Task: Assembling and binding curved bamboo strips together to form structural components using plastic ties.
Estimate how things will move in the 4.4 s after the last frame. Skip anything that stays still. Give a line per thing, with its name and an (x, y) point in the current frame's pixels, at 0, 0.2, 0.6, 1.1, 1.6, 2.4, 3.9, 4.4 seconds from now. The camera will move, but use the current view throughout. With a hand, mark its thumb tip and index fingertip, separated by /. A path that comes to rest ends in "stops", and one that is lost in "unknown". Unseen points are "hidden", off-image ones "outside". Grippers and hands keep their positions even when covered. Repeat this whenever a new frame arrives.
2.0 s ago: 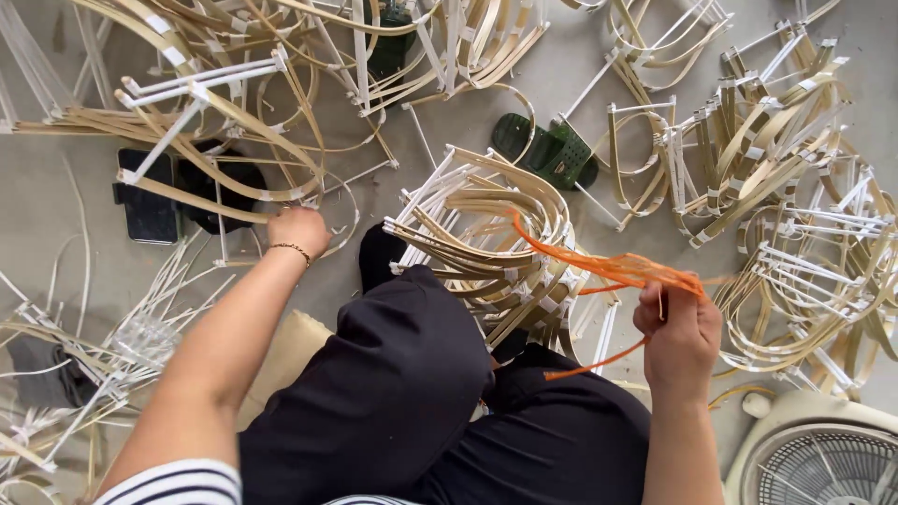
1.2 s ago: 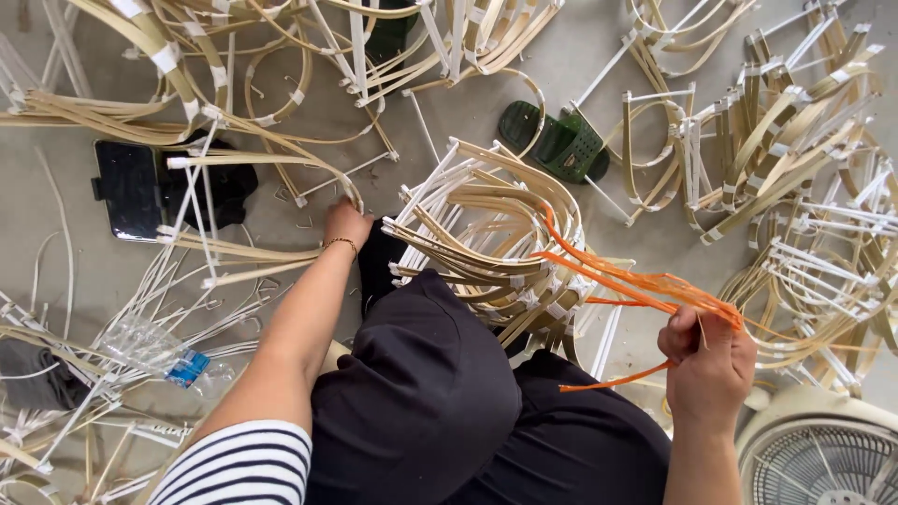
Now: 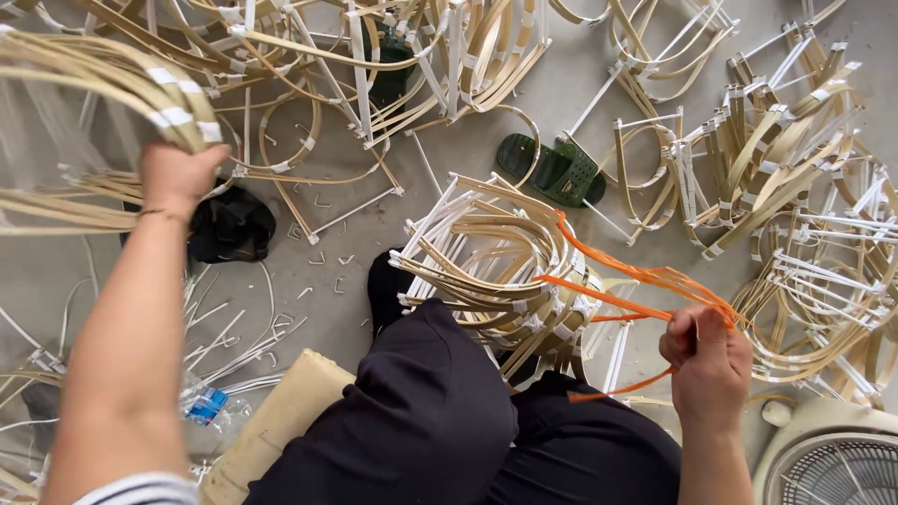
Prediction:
orange plastic string: (697, 297) (702, 287) (702, 290) (682, 300) (682, 318) (749, 250) (752, 344) (749, 338)
large strung bundle of bamboo frames: (498, 267) (505, 270) (546, 313) (569, 355) (560, 358) (526, 286) (572, 255) (561, 250)
bunch of curved bamboo frames: (112, 126) (129, 168) (417, 138) (568, 223) (523, 213) (488, 221) hidden hidden
bunch of curved bamboo frames: hidden hidden hidden hidden hidden (369, 265) (320, 248) (329, 249)
left hand: (225, 149)/(206, 144) (99, 163)/(98, 144) (474, 207)/(459, 180) (607, 325)/(583, 310) (593, 323)/(527, 289) (779, 387)/(796, 379) (366, 299)/(362, 287) (414, 270)/(415, 270)
right hand: (721, 313)/(683, 332) (721, 304)/(671, 309) (708, 305)/(645, 305) (676, 299)/(627, 303) (704, 316)/(688, 293) (576, 336)/(599, 304) (825, 358)/(764, 378) (816, 353)/(756, 375)

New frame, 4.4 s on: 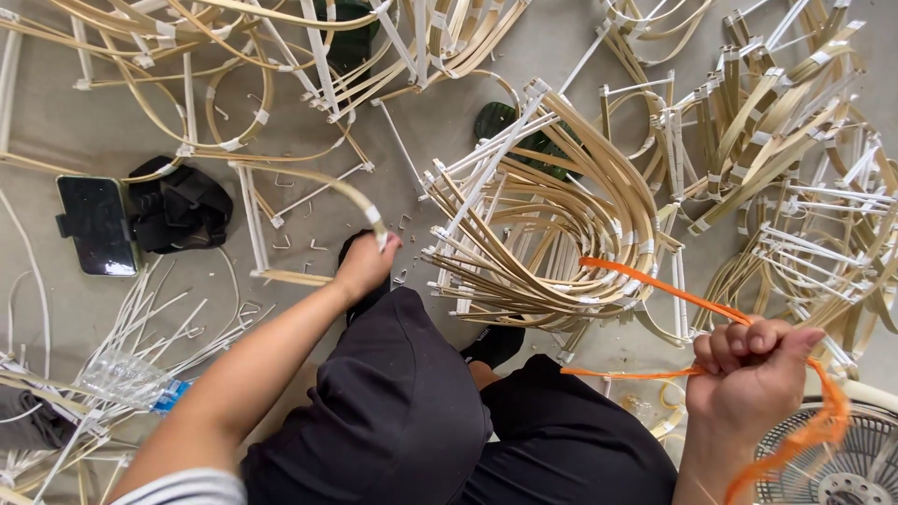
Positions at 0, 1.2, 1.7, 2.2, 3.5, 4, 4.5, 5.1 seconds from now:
orange plastic string: (751, 323) (742, 317) (746, 304) (753, 304) (765, 348) (742, 289) (728, 287) (738, 299)
large strung bundle of bamboo frames: (550, 224) (547, 224) (549, 210) (562, 216) (543, 247) (530, 312) (532, 328) (559, 328)
bunch of curved bamboo frames: (309, 222) (181, 203) (277, 179) (226, 164) (184, 231) (453, 65) (526, 120) (552, 108)
left hand: (397, 244)/(398, 244) (326, 197)/(325, 204) (370, 234)/(364, 226) (262, 266)/(267, 261) (236, 242)/(243, 213) (602, 247)/(587, 242) (591, 287)/(573, 283) (593, 296)/(575, 252)
right hand: (824, 341)/(755, 362) (813, 331)/(746, 356) (818, 320)/(751, 346) (830, 318)/(768, 341) (781, 319)/(714, 333) (735, 250)/(664, 268) (718, 249)/(654, 267) (747, 265)/(682, 275)

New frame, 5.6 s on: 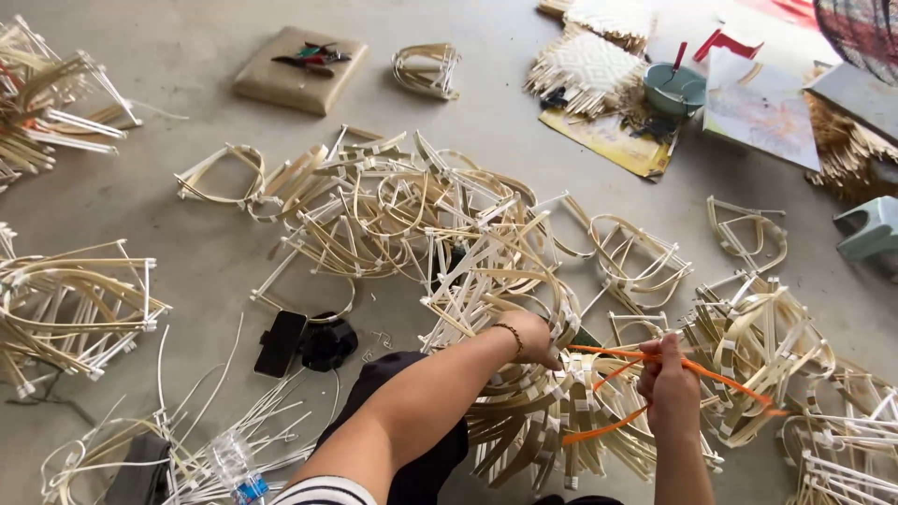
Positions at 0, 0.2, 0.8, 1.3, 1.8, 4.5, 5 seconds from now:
orange plastic string: (673, 362) (667, 360) (633, 358) (597, 358) (642, 304) hidden hidden
large strung bundle of bamboo frames: (561, 407) (554, 399) (540, 380) (532, 359) (516, 366) (580, 331) (577, 333)
bunch of curved bamboo frames: (512, 281) (504, 279) (484, 266) (466, 288) (471, 298) hidden hidden
left hand: (558, 373)/(533, 345) (569, 352)/(522, 340) (540, 271)/(520, 289) (560, 266)/(565, 292) (631, 327)/(630, 344) (513, 307)/(497, 292) (512, 299)/(498, 287)
right hand: (675, 336)/(647, 349) (681, 341)/(647, 353) (674, 335)/(645, 342) (685, 341)/(665, 354) (561, 359)/(555, 365) unknown

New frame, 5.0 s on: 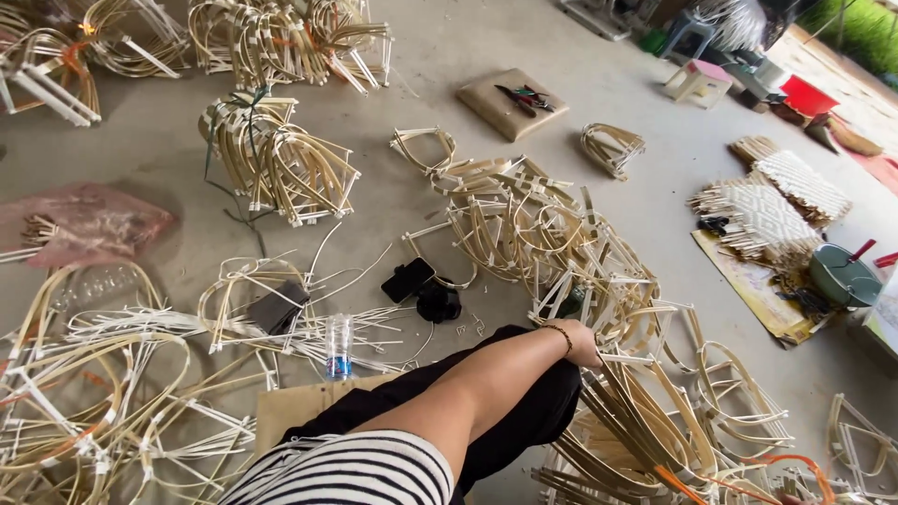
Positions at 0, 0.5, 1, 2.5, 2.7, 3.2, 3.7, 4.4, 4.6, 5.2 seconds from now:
orange plastic string: hidden hidden hidden (763, 464) (769, 468) (771, 467) (772, 471) (776, 479) (780, 481) (776, 470)
large strung bundle of bamboo frames: (652, 428) (657, 434) (645, 479) (614, 436) (615, 438) (618, 441) (613, 445) (612, 446) (623, 450) (626, 463)
bunch of curved bamboo frames: hidden hidden hidden (495, 299) (482, 300) (398, 281) (389, 323) (356, 301) (357, 296) (357, 288)
left hand: (599, 368)/(585, 353) (600, 375)/(584, 362) (588, 429)/(570, 414) (507, 304)/(498, 289) (487, 307)/(476, 301) (433, 312)/(429, 307) (430, 368)/(418, 357) (396, 342)/(390, 336) (386, 334)/(381, 333) (373, 300)/(372, 299)

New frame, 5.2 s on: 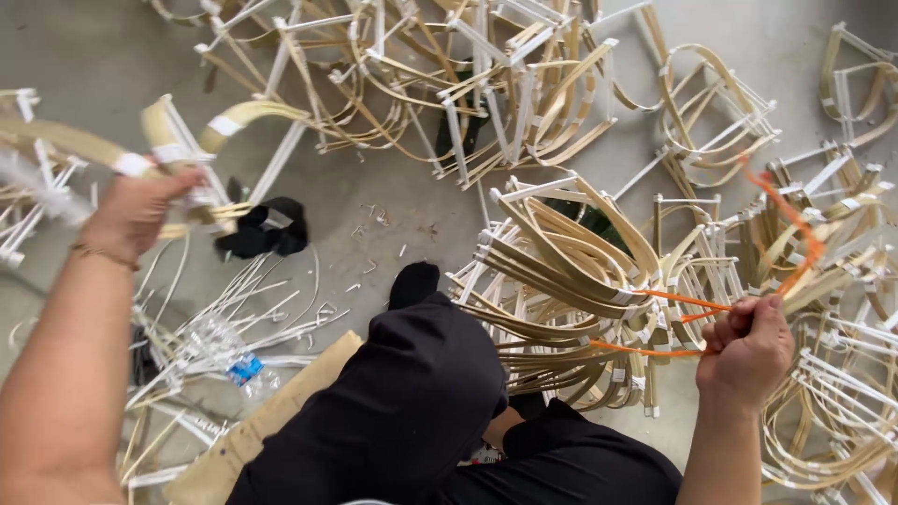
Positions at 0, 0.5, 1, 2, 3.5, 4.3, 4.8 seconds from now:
orange plastic string: (783, 288) (776, 293) (781, 293) (752, 304) (758, 292) (749, 296) (691, 272)
large strung bundle of bamboo frames: (589, 295) (589, 300) (610, 294) (588, 290) (584, 273) (583, 265) (605, 315)
bunch of curved bamboo frames: (154, 161) (158, 149) (189, 137) (253, 111) (252, 157) (327, 145) (573, 138)
left hand: (194, 172)/(196, 165) (189, 170)/(197, 139) (282, 82)/(290, 77) (191, 90)/(215, 103) (357, 228)/(341, 220) (388, 229)/(382, 226) (622, 248)/(617, 229)
right hand: (779, 298)/(746, 314) (770, 304)/(741, 322) (771, 303)/(739, 320) (747, 313)/(717, 328) (749, 301)/(719, 316) (729, 300)/(702, 304) (677, 273)/(648, 273)

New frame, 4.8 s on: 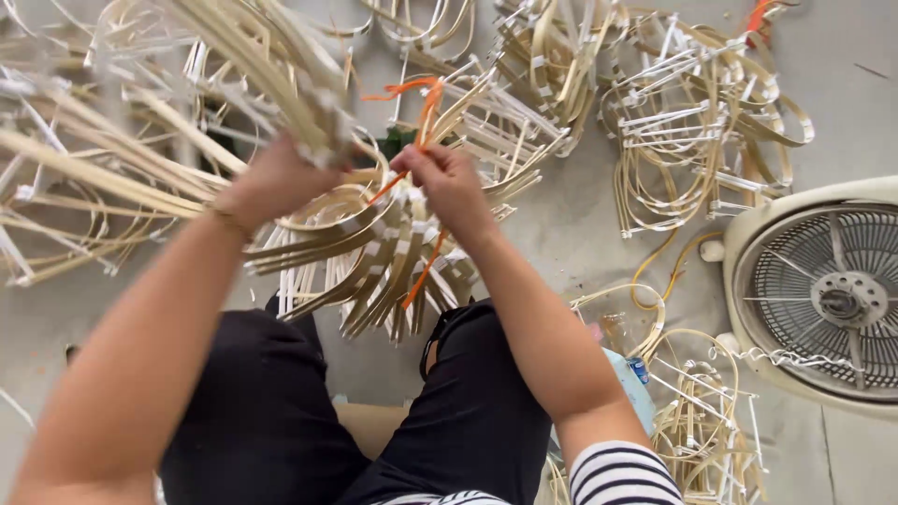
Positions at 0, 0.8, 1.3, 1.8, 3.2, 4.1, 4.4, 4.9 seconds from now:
orange plastic string: (421, 140) (475, 154) (425, 120) (459, 112) (566, 99) (554, 107) (559, 111) (563, 99)
large strung bundle of bamboo frames: (393, 224) (404, 210) (379, 206) (356, 206) (433, 146) (426, 158) (432, 153) (429, 148)
bunch of curved bamboo frames: (210, 112) (254, 153) (266, 166) (207, 166) hidden hidden hidden hidden
bunch of curved bamboo frames: hidden hidden hidden hidden (78, 231) (99, 252) (76, 227) (84, 242)
left hand: (347, 165)/(341, 152) (357, 169)/(305, 174) (302, 137)/(273, 167) (325, 122)/(334, 114) (110, 220)/(116, 214) (221, 283)/(208, 273) (193, 253)/(189, 243) (193, 278)/(184, 274)
right hand: (410, 150)/(397, 166) (511, 106)/(491, 109) (469, 132)/(460, 108) (454, 133)/(439, 135) (566, 111)/(553, 157) (550, 119)/(539, 164) (559, 121)/(547, 167) (556, 111)/(545, 160)

